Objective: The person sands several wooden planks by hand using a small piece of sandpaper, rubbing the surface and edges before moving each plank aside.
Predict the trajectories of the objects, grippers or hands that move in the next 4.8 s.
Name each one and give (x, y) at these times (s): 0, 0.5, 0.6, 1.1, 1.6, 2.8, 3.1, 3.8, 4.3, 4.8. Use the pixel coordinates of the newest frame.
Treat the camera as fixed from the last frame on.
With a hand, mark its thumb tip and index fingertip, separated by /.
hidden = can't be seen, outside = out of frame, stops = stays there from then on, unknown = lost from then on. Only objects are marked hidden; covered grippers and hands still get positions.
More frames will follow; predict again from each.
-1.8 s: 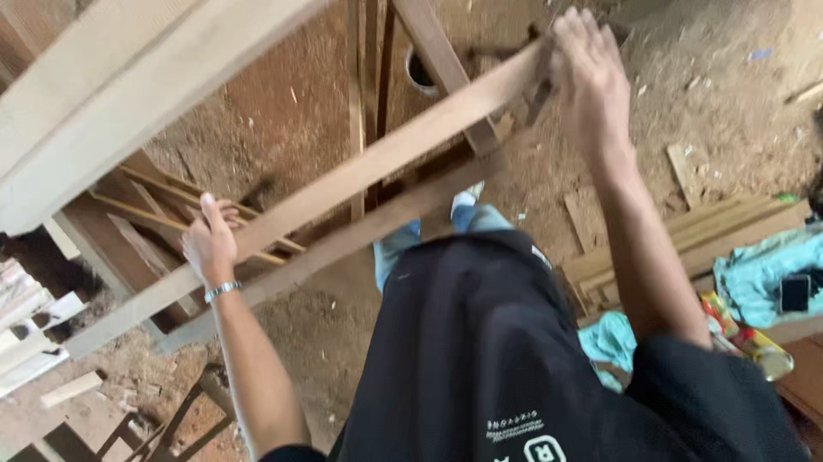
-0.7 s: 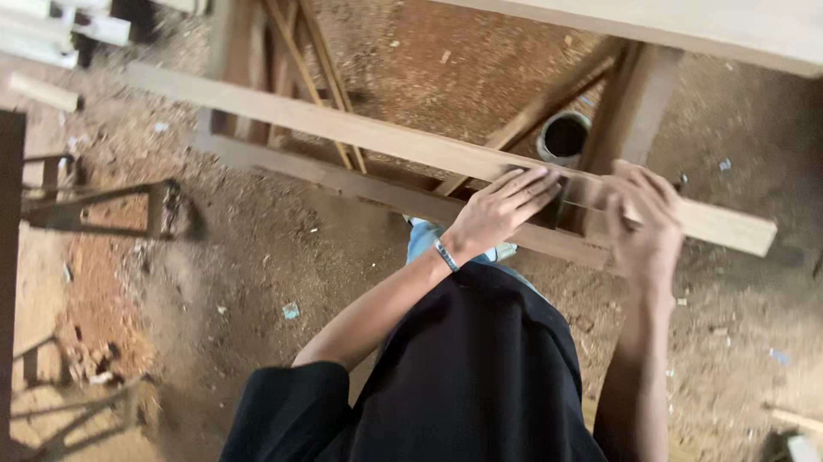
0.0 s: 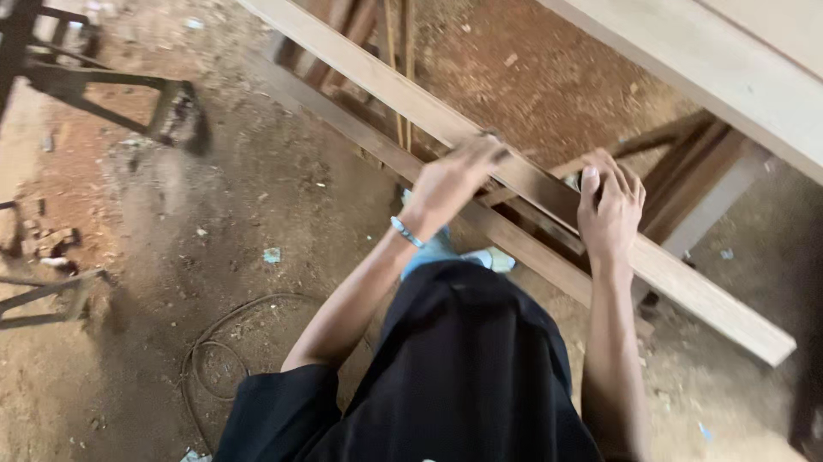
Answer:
long narrow wooden plank: (495, 160) (457, 142) (462, 146) (454, 147) (470, 161) (538, 186) (544, 188) (535, 180) (524, 178) (536, 193)
small dark sandpaper piece: (489, 145) (396, 92) (448, 117) (361, 65) (409, 79) (502, 161) (539, 173) (550, 204) (538, 210) (497, 193)
left hand: (476, 169)/(497, 151) (406, 109)/(408, 88) (449, 147)/(466, 127) (376, 88)/(387, 77) (419, 90)/(429, 65) (508, 180)/(508, 150) (529, 180)/(549, 158) (535, 221)/(575, 212) (521, 232)/(562, 215) (498, 213)/(529, 190)
right hand: (593, 170)/(588, 158) (594, 155)/(587, 152) (593, 154)/(586, 151) (599, 155)/(580, 162) (651, 195)/(610, 190) (678, 232)/(666, 237) (681, 230)/(671, 242) (682, 235)/(677, 237) (679, 243)/(672, 248) (681, 243)/(673, 247)

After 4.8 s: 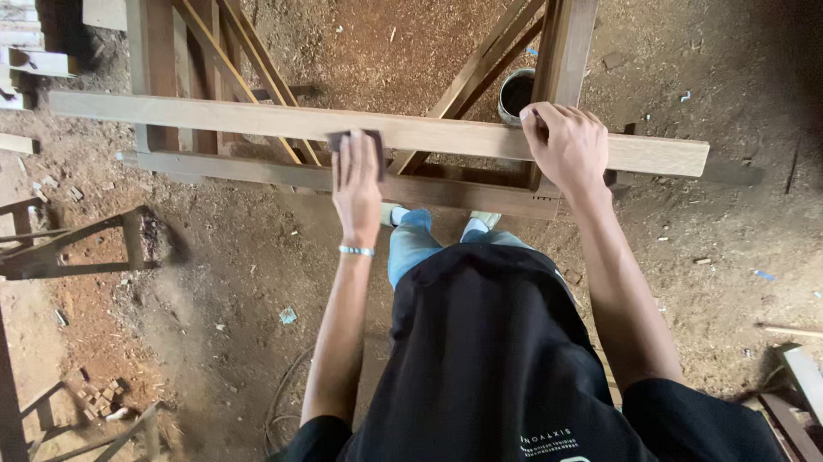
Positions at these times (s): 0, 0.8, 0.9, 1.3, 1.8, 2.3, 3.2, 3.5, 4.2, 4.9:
long narrow wooden plank: (386, 131) (357, 123) (353, 118) (348, 123) (346, 119) (348, 127) (351, 128) (363, 126) (355, 128) (320, 126)
small dark sandpaper piece: (356, 148) (456, 140) (477, 147) (282, 132) (276, 123) (265, 137) (398, 142) (406, 140) (436, 137) (335, 128)
left hand: (372, 165)/(380, 131) (469, 168)/(477, 145) (479, 176)/(496, 149) (310, 158)/(293, 122) (306, 152)/(298, 110) (287, 159)/(257, 123) (422, 146)/(418, 129) (412, 161)/(417, 124) (444, 158)/(453, 132) (352, 151)/(355, 125)
right hand: (528, 109)/(531, 117) (520, 108)/(524, 118) (519, 103)/(525, 111) (518, 105)/(525, 117) (520, 105)/(524, 116) (512, 111)/(514, 121) (506, 109)/(513, 119) (512, 107)/(518, 115) (507, 113)/(515, 119) (473, 107)/(475, 117)

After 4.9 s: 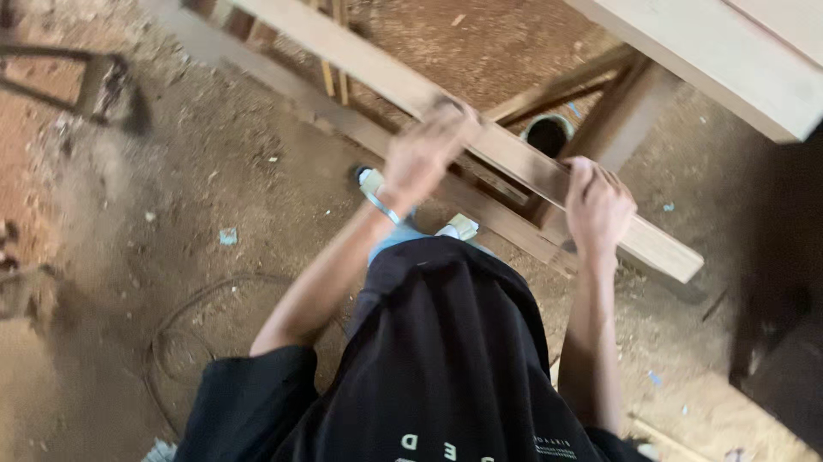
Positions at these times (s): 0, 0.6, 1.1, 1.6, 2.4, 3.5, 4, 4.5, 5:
long narrow wooden plank: (418, 96) (403, 88) (379, 82) (410, 102) (419, 113) (487, 137) (466, 111) (445, 130) (434, 124)
small dark sandpaper piece: (447, 112) (342, 55) (382, 92) (424, 123) (392, 98) (527, 147) (394, 53) (326, 52) (348, 82)
left hand: (450, 142)/(471, 121) (343, 81)/(360, 59) (382, 119)/(392, 101) (400, 124)/(417, 108) (374, 124)/(395, 112) (517, 173)/(540, 148) (411, 83)/(409, 54) (342, 82)/(345, 61) (345, 100)/(356, 72)
right hand: (583, 163)/(569, 169) (581, 146)/(567, 152) (600, 155)/(574, 162) (560, 135)/(546, 145) (574, 146)/(555, 161) (588, 155)/(583, 176) (577, 150)/(575, 160) (569, 150)/(567, 147) (481, 101)/(483, 101)

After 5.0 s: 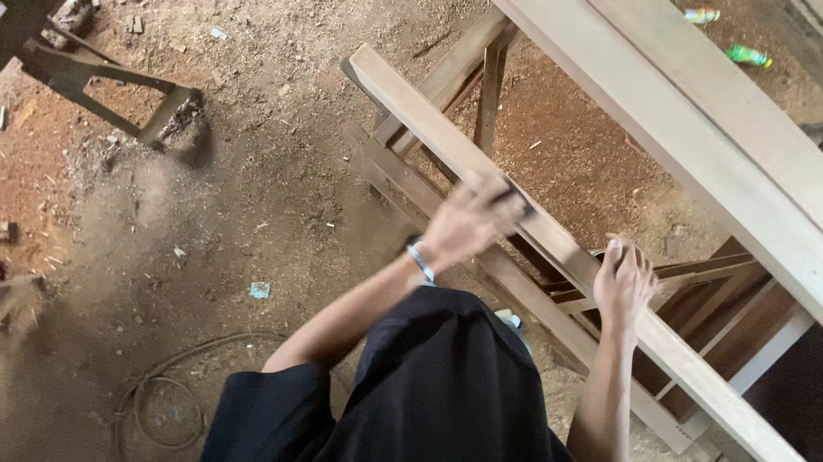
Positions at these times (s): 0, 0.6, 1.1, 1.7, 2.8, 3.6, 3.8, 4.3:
long narrow wooden plank: (559, 244) (567, 252) (580, 255) (631, 288) (569, 259) (584, 266) (584, 262) (584, 276)
small dark sandpaper piece: (511, 201) (542, 214) (523, 177) (539, 194) (460, 176) (394, 106) (480, 155) (390, 110)
left hand: (500, 215)/(522, 196) (537, 236)/(566, 224) (514, 202)/(538, 180) (553, 213)/(556, 192) (470, 192)/(479, 176) (423, 121)/(424, 104) (488, 177)/(500, 164) (415, 116)/(409, 106)
right hand: (623, 242)/(613, 236) (618, 233)/(618, 237) (622, 233)/(604, 236) (718, 288)/(691, 277) (675, 275)/(655, 263) (664, 263)/(646, 266) (657, 259)/(648, 265) (651, 263)/(653, 273)

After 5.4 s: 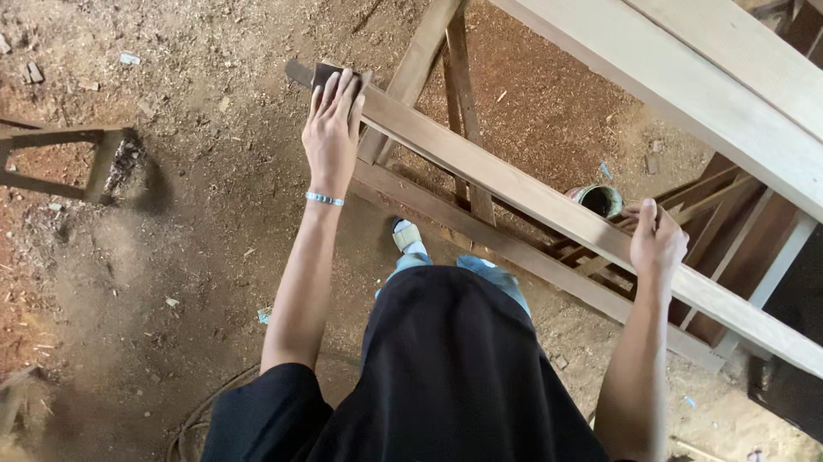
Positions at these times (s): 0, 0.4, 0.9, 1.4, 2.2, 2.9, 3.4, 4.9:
long narrow wooden plank: (572, 218) (562, 219) (556, 228) (539, 225) (579, 223) (558, 234) (548, 236) (574, 229)
small dark sandpaper piece: (336, 81) (380, 122) (317, 80) (293, 79) (366, 100) (313, 74) (294, 62) (633, 230)
left hand: (365, 99)/(361, 77) (396, 141)/(395, 119) (341, 92)/(334, 73) (319, 83)/(312, 66) (386, 117)/(391, 105) (335, 79)/(327, 60) (319, 75)/(308, 56) (618, 221)/(606, 210)
right hand: (650, 201)/(629, 209) (642, 200)/(625, 211) (626, 206)/(611, 214) (616, 206)/(602, 214) (643, 209)/(637, 217) (620, 211)/(605, 215) (611, 213)/(606, 227) (752, 243)/(713, 217)

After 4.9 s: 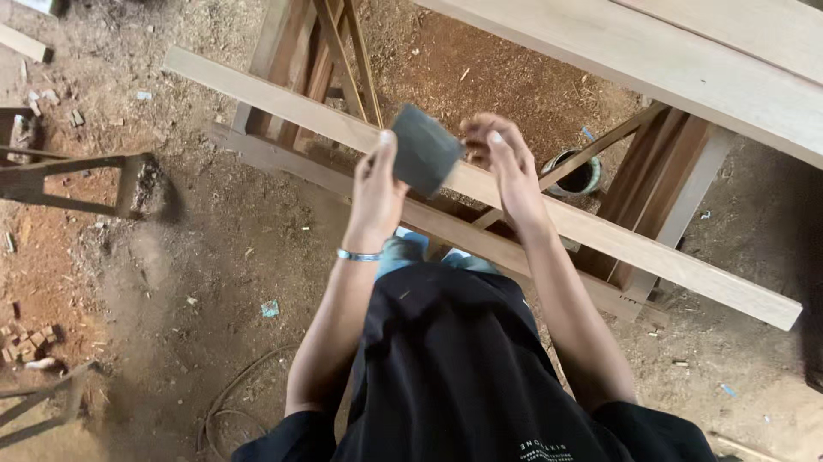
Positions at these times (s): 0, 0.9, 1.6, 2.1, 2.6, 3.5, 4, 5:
long narrow wooden plank: (476, 184) (476, 184) (471, 182) (449, 176) (426, 173) (357, 143) (357, 143) (451, 166)
small dark sandpaper piece: (423, 150) (501, 180) (432, 147) (361, 112) (428, 145) (309, 126) (299, 110) (316, 118)
left hand: (387, 139)/(399, 136) (343, 150)/(348, 122) (281, 67)/(284, 87) (275, 72)/(276, 93) (276, 80)/(283, 94) (278, 109)/(283, 86) (288, 137)/(294, 100) (339, 132)/(323, 130)
right hand: (495, 133)/(475, 119) (491, 172)/(513, 153) (412, 160)/(432, 137) (346, 122)/(361, 107) (407, 150)/(428, 126) (298, 148)/(303, 102) (311, 144)/(307, 106) (356, 135)/(366, 120)

